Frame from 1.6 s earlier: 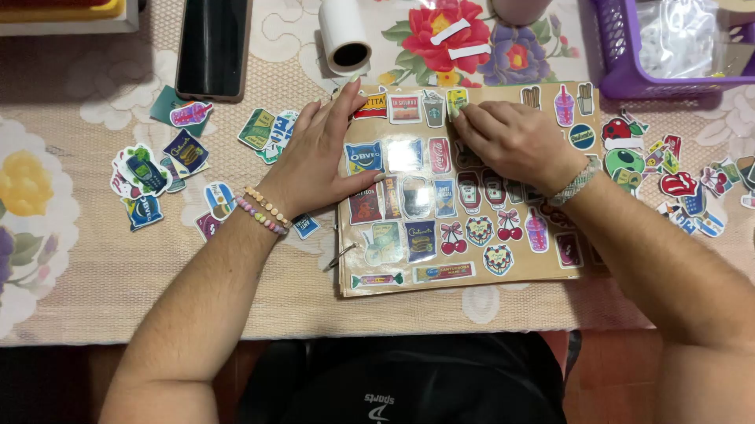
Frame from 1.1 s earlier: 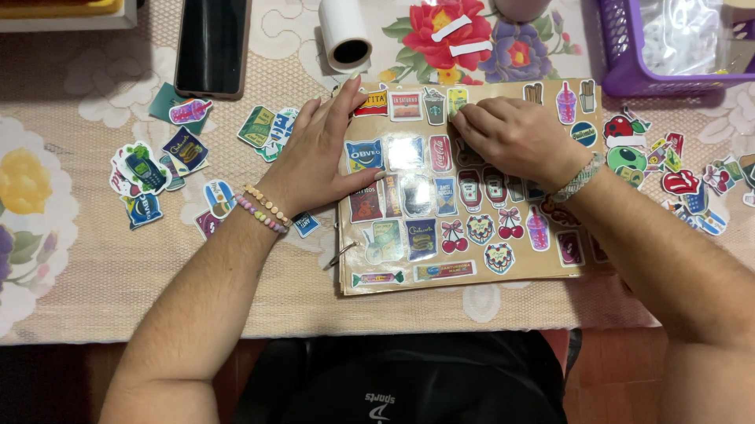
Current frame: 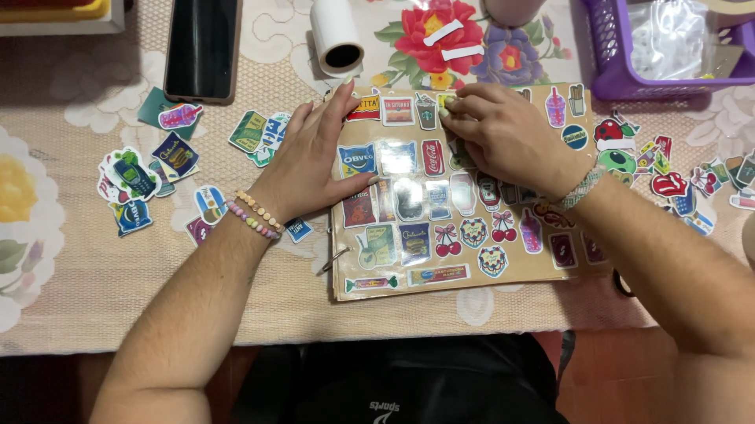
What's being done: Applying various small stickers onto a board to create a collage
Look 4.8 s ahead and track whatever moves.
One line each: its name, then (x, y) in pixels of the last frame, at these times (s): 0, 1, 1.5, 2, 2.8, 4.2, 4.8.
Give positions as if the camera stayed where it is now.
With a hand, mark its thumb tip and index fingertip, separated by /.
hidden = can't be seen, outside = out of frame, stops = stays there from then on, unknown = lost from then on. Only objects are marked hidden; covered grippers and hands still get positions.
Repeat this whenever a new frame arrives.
large churros sticker: (524, 94) (520, 112) (526, 101) (471, 105) (470, 112) stops
left hand: (372, 182)/(348, 85) (369, 187)/(349, 96) stops
right hand: (455, 133)/(439, 119) (530, 135)/(520, 107) (544, 104)/(550, 103) (485, 131)/(487, 121) (485, 135)/(478, 126) (559, 144)/(560, 101) (589, 85)/(585, 91)

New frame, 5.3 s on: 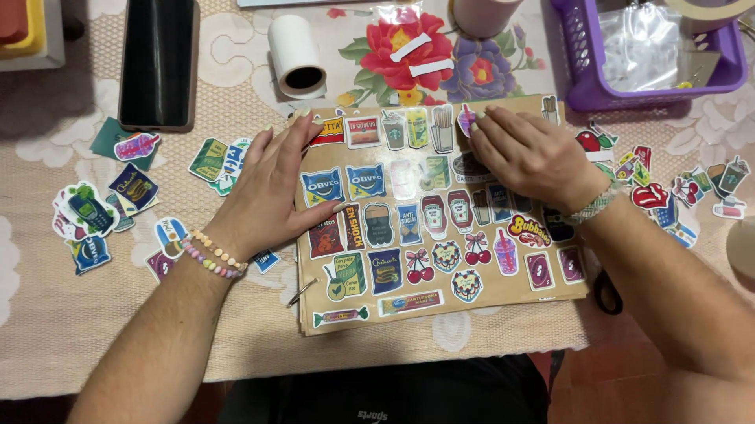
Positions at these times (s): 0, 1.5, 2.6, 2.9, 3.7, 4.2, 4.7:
pink drink cup sticker: (467, 121) (531, 234) (514, 202) (557, 167) (538, 178) (519, 182) (462, 134)
left hand: (339, 209)/(308, 118) (530, 130)/(530, 127) (553, 95)/(544, 95) (544, 164)/(535, 152) (559, 197)/(532, 108) (553, 205)/(506, 86) (235, 176)/(223, 117)
right hand: (472, 138)/(473, 132) (560, 237)/(550, 226) (540, 186)/(529, 176) (594, 170)/(582, 168) (576, 202)/(571, 192) (555, 194)/(550, 188) (474, 155)/(472, 151)

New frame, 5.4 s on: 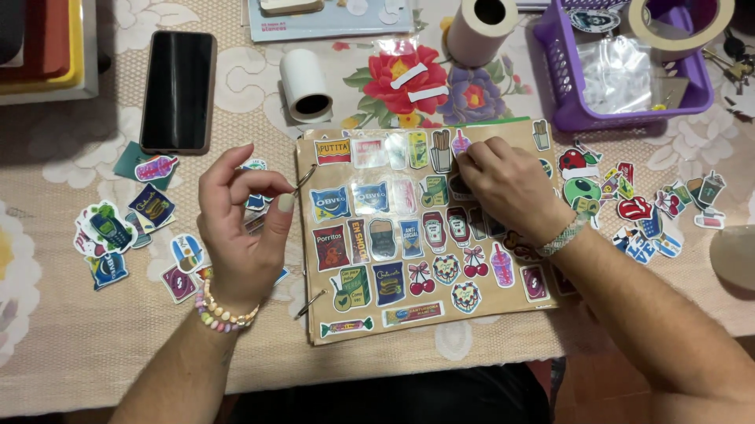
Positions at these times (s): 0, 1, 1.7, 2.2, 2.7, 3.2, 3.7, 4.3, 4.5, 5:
small churros sticker: (541, 134) (541, 134) (541, 134) (541, 134) (543, 142) (541, 142) (554, 135) (483, 142) stops
left hand: (286, 195)/(245, 147) (290, 198)/(245, 147) (293, 197)/(249, 148) (300, 193)/(263, 147) (347, 231)/(350, 217) (377, 303)/(389, 268) stops
right hand: (468, 161)/(468, 163) (465, 166)/(467, 165) (475, 155)/(459, 134) (460, 176)/(451, 149) (546, 168)/(545, 132) (543, 165)/(536, 129) (561, 127)/(560, 127) (494, 161)/(490, 151) (491, 160)/(489, 152) (489, 162)/(484, 149)

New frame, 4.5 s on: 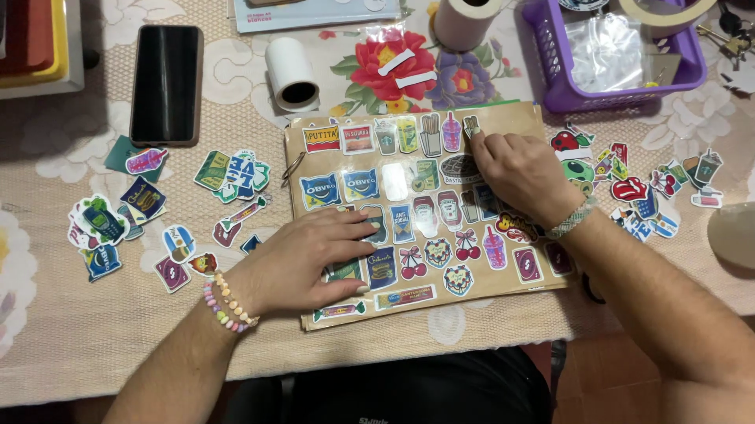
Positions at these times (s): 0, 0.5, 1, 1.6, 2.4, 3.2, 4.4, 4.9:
yellow Chotita sticker: (501, 163) (501, 163) (501, 163) (501, 163) (496, 159) (499, 163) (495, 122) (493, 122)
right hand: (482, 144)/(480, 136) (481, 146)/(475, 133) (484, 148)/(483, 144) (497, 121)/(482, 118) (503, 171)/(495, 148) (510, 156)/(505, 147) (503, 111)/(499, 114) (503, 111)/(498, 112)

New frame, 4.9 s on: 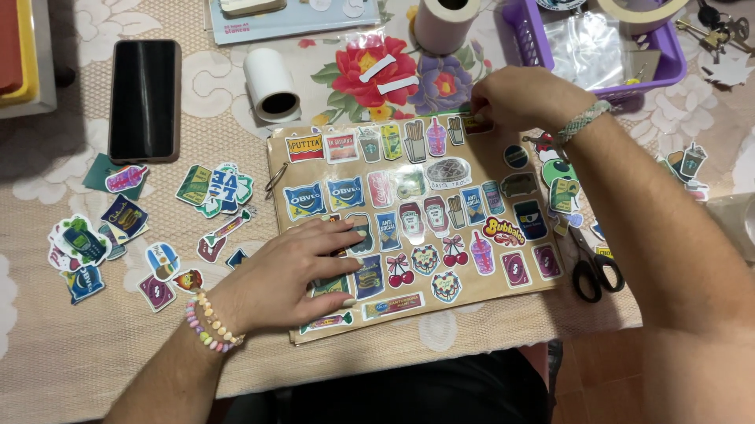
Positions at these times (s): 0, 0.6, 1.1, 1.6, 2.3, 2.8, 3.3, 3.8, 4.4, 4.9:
red Coca-Cola can sticker: (380, 188) (380, 188) (380, 188) (378, 188) (380, 187) (416, 164) (512, 120) (508, 125) (507, 126) (502, 126)
left hand: (351, 297)/(361, 270) (351, 302)/(362, 270) (354, 300)/(366, 267) (353, 301)/(367, 267) (353, 298)/(366, 267) (353, 298)/(359, 272) (353, 299)/(363, 269) (353, 300)/(364, 268) (353, 303)/(364, 271) (342, 289)/(363, 222)
right hand: (485, 111)/(481, 112) (485, 95)/(488, 89) (507, 140)/(488, 135) (393, 187)/(388, 161) (392, 176)/(385, 167) (427, 155)/(438, 152) (523, 108)/(523, 101) (521, 108)/(508, 105) (517, 109)/(510, 98) (515, 134)/(507, 141)

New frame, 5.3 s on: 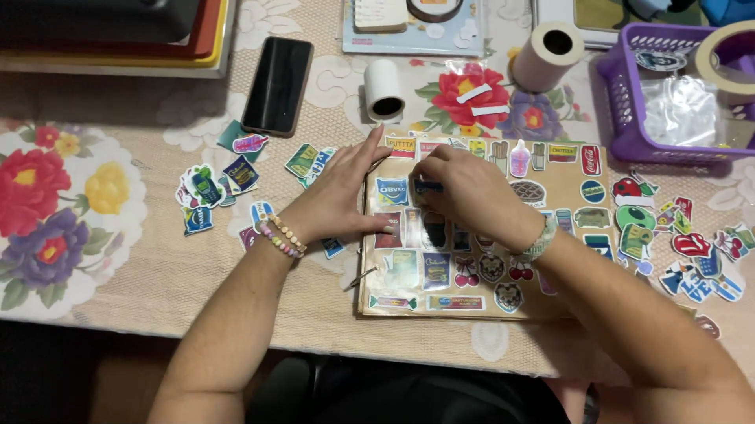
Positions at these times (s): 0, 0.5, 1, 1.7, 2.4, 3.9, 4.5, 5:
blue Obveo cookie packet sticker: (392, 192) (390, 191) (388, 191) (394, 176) (390, 175) (397, 172) stops
blue Obveo cookie packet sticker: (427, 188) (427, 188) (427, 188) (427, 188) (427, 188) (426, 188) (422, 173) (424, 173)
left hand: (393, 227)/(380, 124) (391, 230)/(370, 121) (390, 232)/(369, 122) (389, 231)/(369, 123) (390, 231)/(370, 124) (401, 222)/(388, 192) (401, 222)/(390, 191) (402, 216)/(408, 183)
right hand: (427, 201)/(422, 176) (407, 184)/(408, 177) (403, 181)/(402, 177) (408, 173)/(406, 168) (398, 166)/(402, 162) (438, 184)/(438, 177) (432, 169)/(433, 164) (428, 169)/(435, 155)

